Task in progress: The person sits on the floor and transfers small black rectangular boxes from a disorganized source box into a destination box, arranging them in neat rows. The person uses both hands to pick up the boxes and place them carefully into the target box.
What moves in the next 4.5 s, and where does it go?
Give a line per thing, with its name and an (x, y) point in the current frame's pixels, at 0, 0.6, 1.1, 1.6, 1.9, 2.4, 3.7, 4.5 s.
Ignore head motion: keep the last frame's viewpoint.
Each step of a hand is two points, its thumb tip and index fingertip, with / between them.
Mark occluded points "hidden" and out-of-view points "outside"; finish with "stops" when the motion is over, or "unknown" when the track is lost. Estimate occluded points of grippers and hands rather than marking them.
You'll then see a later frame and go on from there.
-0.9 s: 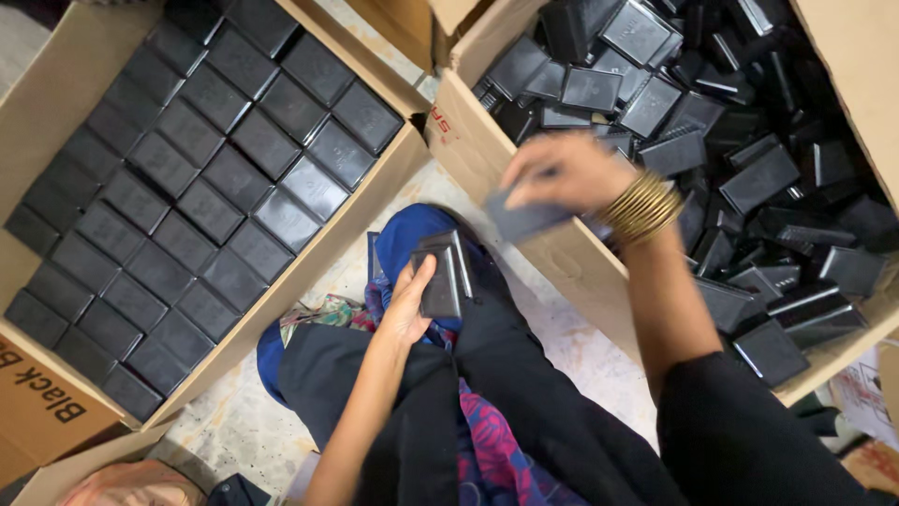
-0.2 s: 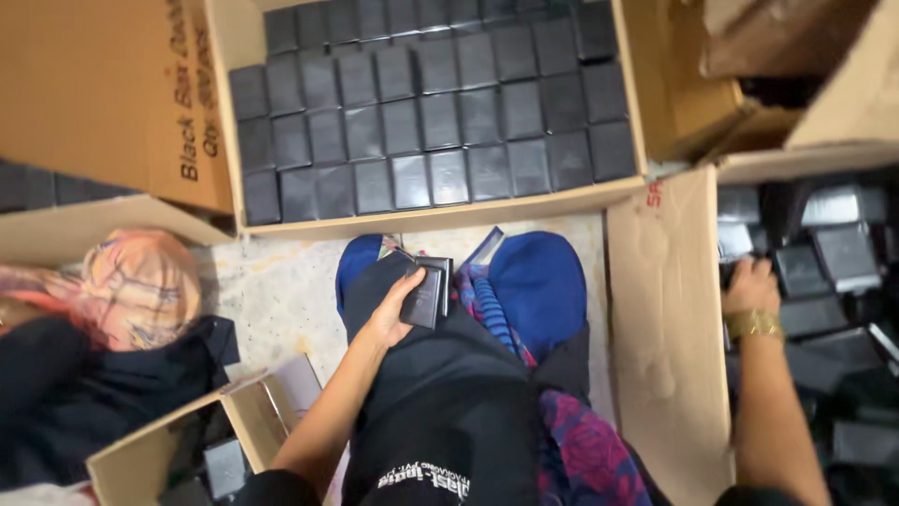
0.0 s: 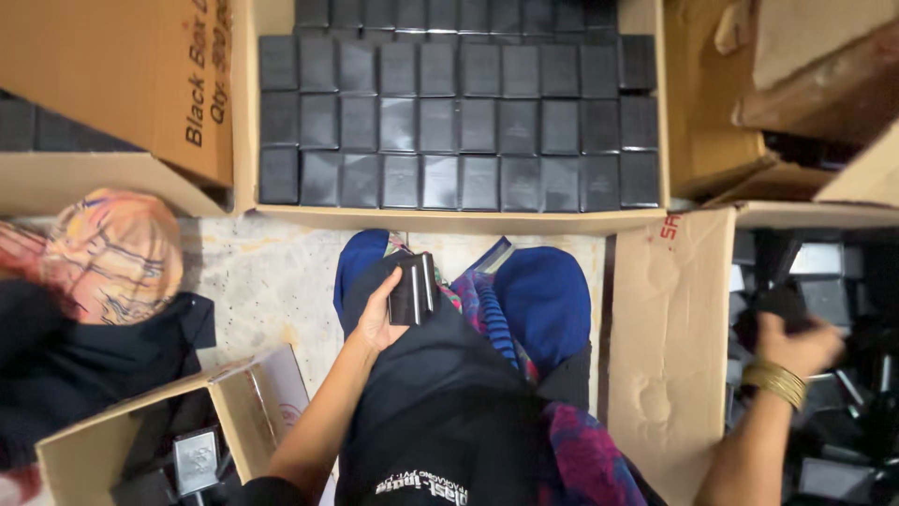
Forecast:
stack of small black boxes: (413, 290) (384, 286) (332, 279) outside (328, 10) hidden hidden hidden
small black box: (780, 311) outside outside outside outside hidden hidden hidden
left hand: (402, 270)/(422, 271) (365, 272)/(391, 271) (299, 265)/(333, 248) (301, 248)/(288, 233) (356, 266)/(334, 253) (363, 269)/(333, 251) (665, 339)/(676, 279) (635, 315)/(642, 294)
right hand: (763, 300)/(810, 302) outside (229, 24)/outside outside (283, 26)/(328, 29) (304, 145)/(298, 114) (725, 337)/(800, 304) (817, 375)/(879, 350)

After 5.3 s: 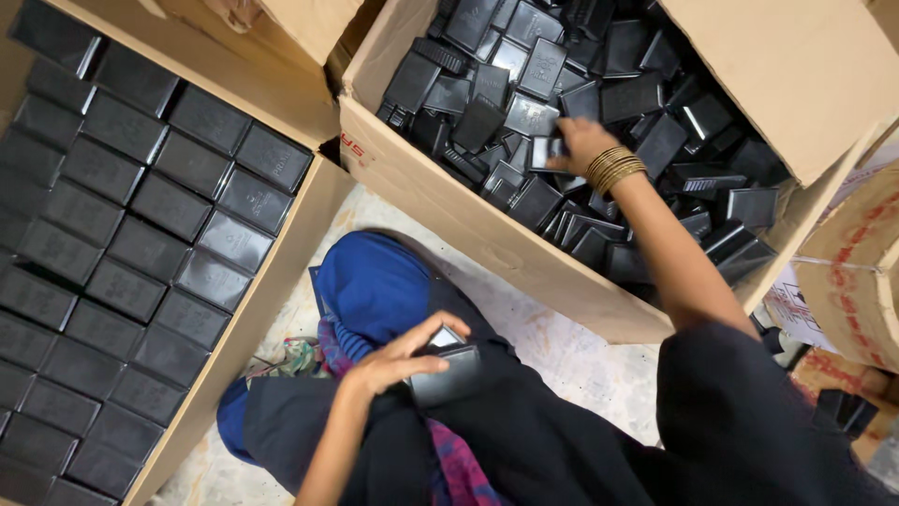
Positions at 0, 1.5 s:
small black box: (445, 374) (347, 356)
small black box: (551, 153) (332, 371)
left hand: (442, 365)/(461, 321) (316, 362)/(307, 324)
right hand: (542, 167)/(552, 125) (475, 104)/(506, 74)

